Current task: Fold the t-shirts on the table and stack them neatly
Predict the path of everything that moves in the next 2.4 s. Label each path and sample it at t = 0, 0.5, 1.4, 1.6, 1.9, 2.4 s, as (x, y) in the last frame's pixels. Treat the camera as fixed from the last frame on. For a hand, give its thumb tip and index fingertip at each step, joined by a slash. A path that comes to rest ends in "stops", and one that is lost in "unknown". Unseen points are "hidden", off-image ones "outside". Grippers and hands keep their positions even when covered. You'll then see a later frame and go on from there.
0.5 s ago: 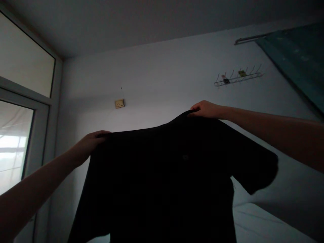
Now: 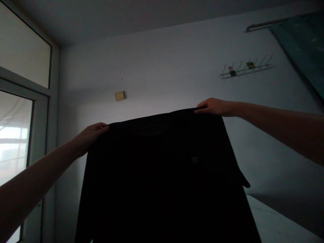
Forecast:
black t-shirt: (165, 199) (168, 216) (164, 216) (166, 220) (167, 229) outside
left hand: (112, 129)/(111, 132) (127, 145)/(124, 148) (127, 159)/(124, 163) (127, 156)/(124, 159) (125, 149)/(122, 152) (121, 171)/(119, 171)
right hand: (191, 114)/(196, 118) (186, 138)/(194, 141) (189, 145)/(191, 146) (189, 144)/(196, 147) (190, 136)/(199, 140) (211, 163)/(215, 166)

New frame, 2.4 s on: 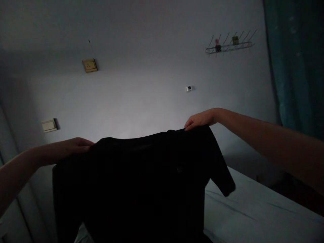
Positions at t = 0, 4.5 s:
black t-shirt: (144, 206) (169, 229)
left hand: (95, 148)/(93, 150) (116, 241)/(119, 234)
right hand: (184, 133)/(188, 137) (208, 195)/(212, 197)

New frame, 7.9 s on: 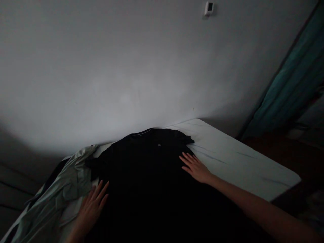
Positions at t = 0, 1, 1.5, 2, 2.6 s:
black t-shirt: (154, 186) (154, 186) (153, 186) (150, 178) (149, 162)

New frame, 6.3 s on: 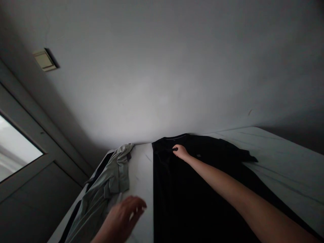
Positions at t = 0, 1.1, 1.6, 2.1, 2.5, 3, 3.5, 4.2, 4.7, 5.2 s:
black t-shirt: (195, 196) (191, 176) (193, 177) (194, 175) (194, 176) (190, 178) (192, 180) (198, 199) (204, 205) (198, 194)
left hand: (141, 213)/(146, 213) (161, 141)/(161, 141) (157, 142)/(158, 141) (157, 141)/(159, 141) (156, 143)/(158, 144) (155, 142)/(158, 144) (160, 149)/(160, 145) (166, 174)/(164, 163) stops
right hand: (175, 152)/(172, 150) (174, 166)/(173, 164) (175, 176)/(170, 175) (161, 183)/(162, 183) (165, 172)/(164, 171) (181, 149)/(181, 149) (171, 160)/(169, 153) (180, 166)/(179, 168) (169, 191)/(166, 179) (181, 167)/(177, 164)

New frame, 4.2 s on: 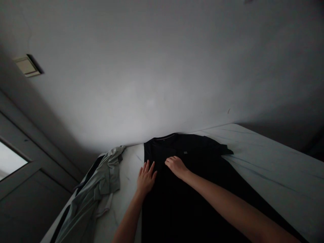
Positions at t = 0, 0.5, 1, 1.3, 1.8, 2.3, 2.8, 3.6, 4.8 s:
black t-shirt: (185, 192) (189, 198) (185, 188) (184, 187) (184, 187) (182, 180) (180, 177) (179, 175) (191, 202)
left hand: (155, 172)/(154, 163) (154, 174)/(155, 162) (156, 174)/(155, 163) (156, 174)/(156, 162) (156, 174)/(161, 163) (157, 175)/(162, 166) (155, 172)/(160, 163) (144, 143)/(145, 143) (157, 190)/(157, 181)
right hand: (169, 163)/(167, 165) (157, 188)/(155, 177) (169, 165)/(165, 162) (168, 167)/(164, 160) (167, 170)/(163, 170) (174, 151)/(174, 149) (172, 148)/(174, 146) (171, 150)/(170, 147) (167, 188)/(162, 179)

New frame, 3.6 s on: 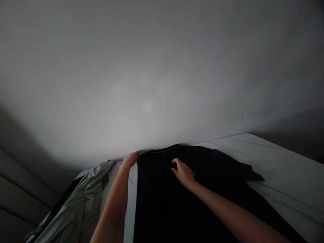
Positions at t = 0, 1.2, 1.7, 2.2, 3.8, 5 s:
black t-shirt: (185, 206) outside outside outside (186, 212) (179, 196)
left hand: (138, 157)/(139, 157) outside/(155, 231) unknown
right hand: (173, 169)/(172, 163) outside/(163, 229) unknown

